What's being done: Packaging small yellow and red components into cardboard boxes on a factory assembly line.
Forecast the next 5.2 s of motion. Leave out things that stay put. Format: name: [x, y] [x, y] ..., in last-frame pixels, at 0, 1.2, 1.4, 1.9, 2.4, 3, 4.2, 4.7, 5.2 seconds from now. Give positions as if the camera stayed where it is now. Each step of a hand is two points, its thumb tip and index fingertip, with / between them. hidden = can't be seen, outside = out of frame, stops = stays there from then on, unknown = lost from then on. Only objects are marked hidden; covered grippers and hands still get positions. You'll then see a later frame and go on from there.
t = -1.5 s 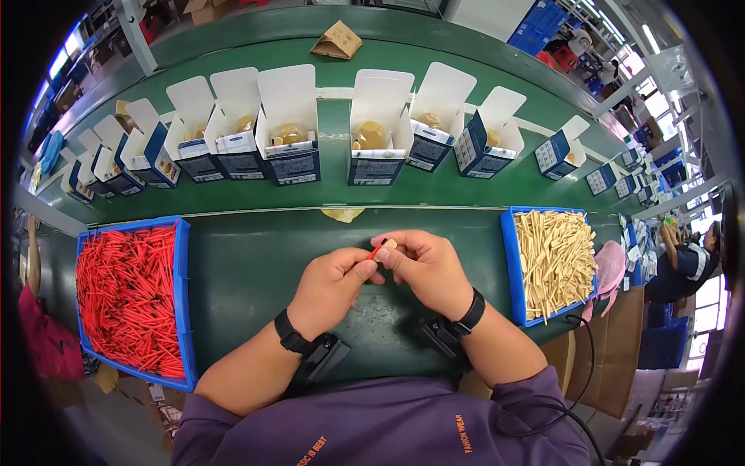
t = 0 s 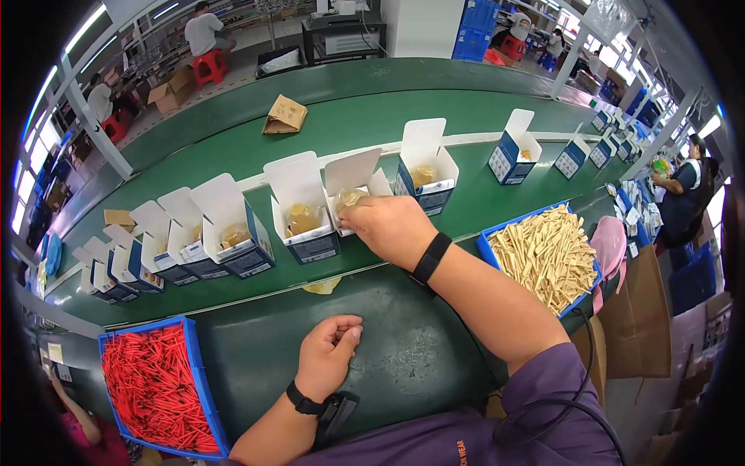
small red brush: hidden hidden hidden hidden hidden hidden [398, 292] [414, 289] [429, 291]
small wooden spoon: hidden hidden hidden hidden hidden hidden [428, 302] [425, 286] [434, 289]
left hand: [356, 331]/[357, 322] [379, 330]/[379, 318] [354, 349]/[352, 331] [174, 399]/[169, 380] [171, 393]/[169, 387] [153, 369]/[141, 361] [401, 300]/[403, 294] [413, 298]/[419, 293] [426, 298]/[428, 293]
right hand: [351, 222]/[348, 217] [361, 201]/[355, 188] [480, 216]/[478, 205] [524, 252]/[530, 247] [521, 240]/[523, 238] [517, 237]/[514, 232] [413, 295]/[412, 285] [429, 288]/[423, 287] [440, 278]/[434, 276]

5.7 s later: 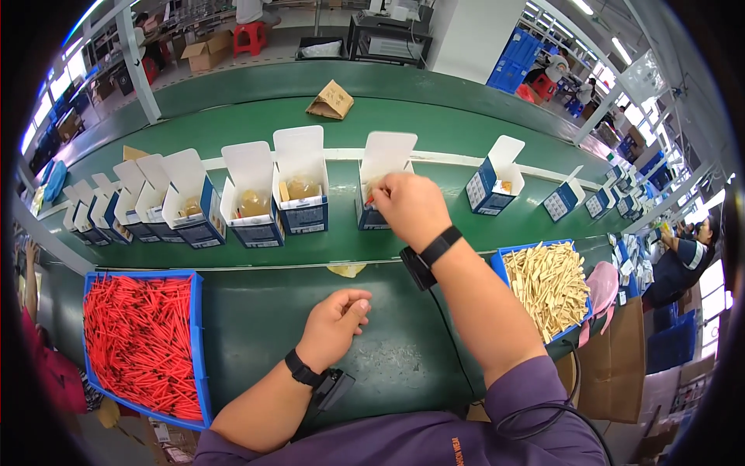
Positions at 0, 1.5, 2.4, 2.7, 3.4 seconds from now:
small wooden spoon: [477, 275] [477, 275] [423, 263] [417, 274] [403, 299]
left hand: [362, 302]/[367, 296] [374, 306]/[377, 297] [144, 324]/[144, 318] [146, 321]/[146, 318] [391, 296]/[395, 300]
right hand: [374, 190]/[380, 191] [423, 221]/[425, 214] [435, 268]/[434, 263] [433, 271]/[432, 265] [426, 283]/[423, 282]

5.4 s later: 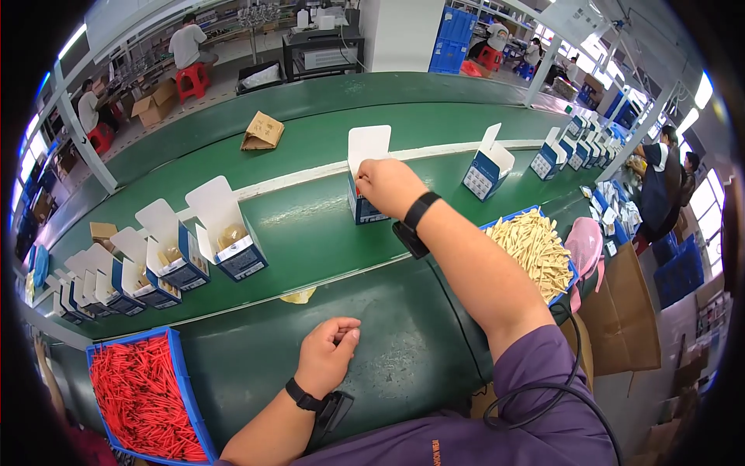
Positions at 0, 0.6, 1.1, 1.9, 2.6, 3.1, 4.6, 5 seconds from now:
blue and white carton: [369, 186] [362, 187] [303, 199] stops
small wooden spoon: hidden hidden hidden [351, 286] [359, 308] [355, 310] [361, 333] [363, 321]
left hand: [355, 333]/[355, 325] [355, 332]/[357, 323] [363, 326]/[365, 317] [151, 381]/[149, 374] [164, 371]/[160, 371] [175, 387]/[166, 385] [353, 327]/[363, 322] [355, 322]/[365, 318]
right hand: [360, 179]/[364, 181] [366, 205]/[371, 204] [498, 237]/[492, 236] [370, 291]/[364, 284] [368, 301]/[360, 295] [365, 302]/[360, 297] [367, 313]/[362, 309] [367, 309]/[364, 305]

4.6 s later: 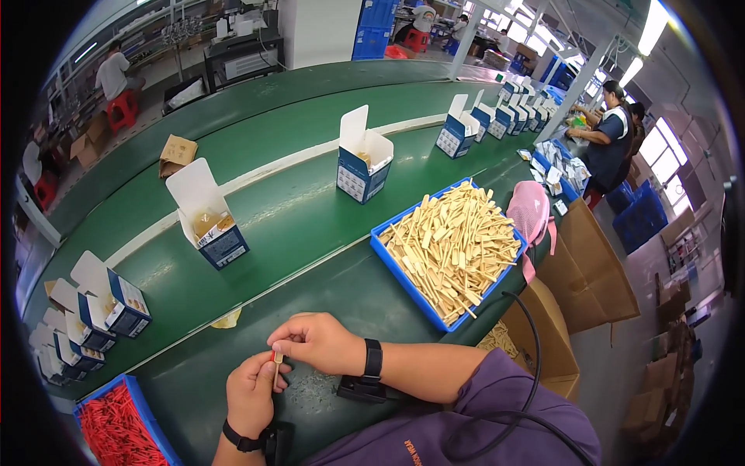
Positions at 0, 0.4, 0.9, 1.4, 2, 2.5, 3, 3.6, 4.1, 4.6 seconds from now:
small wooden spoon: [277, 368] [276, 356] [282, 354] [370, 165] hidden hidden hidden hidden hidden hidden
small red brush: hidden [270, 352] [278, 352] [374, 155] hidden hidden hidden hidden hidden hidden
small wooden spoon: hidden hidden hidden hidden hidden hidden [318, 253] [306, 326] [309, 326] [315, 322]
left hand: [269, 362]/[279, 355] [268, 358]/[279, 351] [272, 355]/[281, 346] [281, 348]/[285, 339] [291, 345]/[293, 335] [297, 340]/[298, 330] [302, 340]/[301, 328] [150, 434]/[136, 417] [155, 419]/[148, 410] [183, 421]/[178, 409]
right hand: [276, 347]/[272, 343] [275, 343]/[274, 338] [279, 344]/[282, 338] [387, 141]/[392, 141] [354, 170]/[359, 171] [422, 240]/[431, 235] [336, 270]/[340, 267] [310, 310]/[309, 313] stops

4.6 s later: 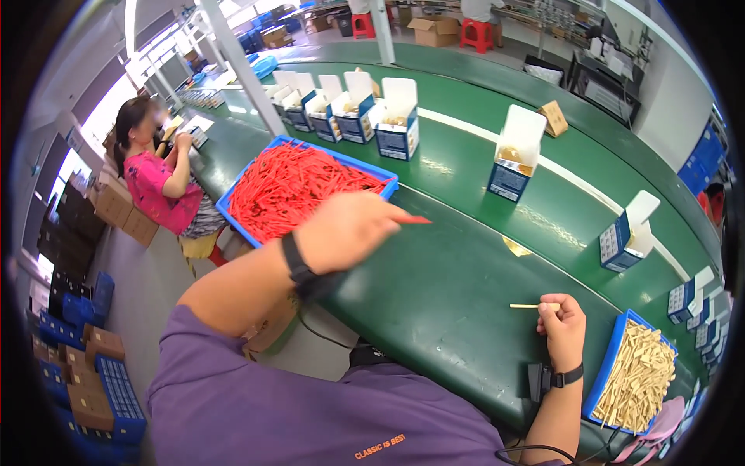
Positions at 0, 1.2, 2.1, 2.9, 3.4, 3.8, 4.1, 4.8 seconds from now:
small red brush: [411, 220] [518, 300] [524, 295] [529, 303] [531, 308] [532, 310] stops
left hand: [393, 225]/[402, 216] [509, 302]/[512, 297] [512, 297]/[514, 298] [523, 310]/[523, 306] [528, 309]/[527, 306] [530, 312]/[528, 309] stops
right hand: [543, 302]/[542, 299] [525, 302]/[522, 296] [529, 296]/[523, 294] [532, 305]/[529, 304] [543, 303]/[539, 304] [546, 304]/[542, 307] [548, 305]/[544, 308] [553, 304]/[550, 308]

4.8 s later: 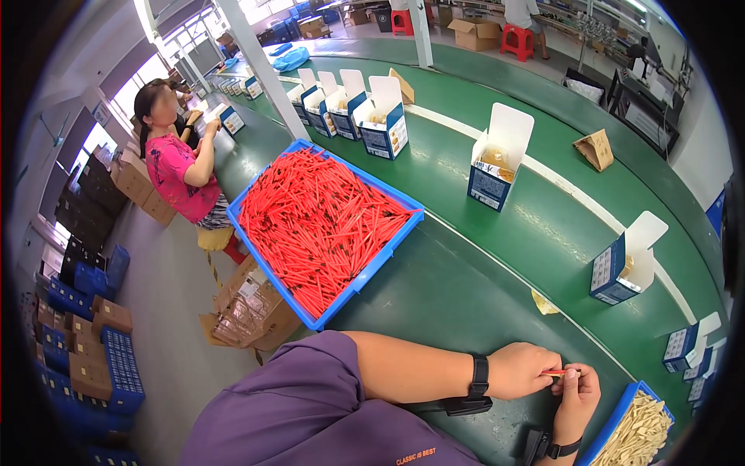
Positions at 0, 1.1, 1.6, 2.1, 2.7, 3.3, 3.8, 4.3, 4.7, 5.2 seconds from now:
small red brush: [554, 373] [563, 372] [558, 371] [551, 371] [678, 367] [679, 335] hidden hidden hidden hidden
left hand: [548, 379]/[548, 374] [554, 373]/[552, 373] [553, 376]/[552, 375] [545, 375]/[549, 371] [540, 367]/[546, 362] [545, 369]/[550, 367] [549, 373]/[553, 370] [557, 376]/[561, 374] [556, 391]/[561, 385] [379, 275]/[381, 256]
right hand: [573, 367]/[568, 369] [576, 370]/[574, 365] [572, 369]/[569, 368] [564, 370]/[561, 366] [686, 384]/[682, 381] [686, 335]/[685, 336] [672, 333]/[672, 334] [654, 413]/[654, 408] [653, 410]/[654, 403] [661, 408]/[665, 404]

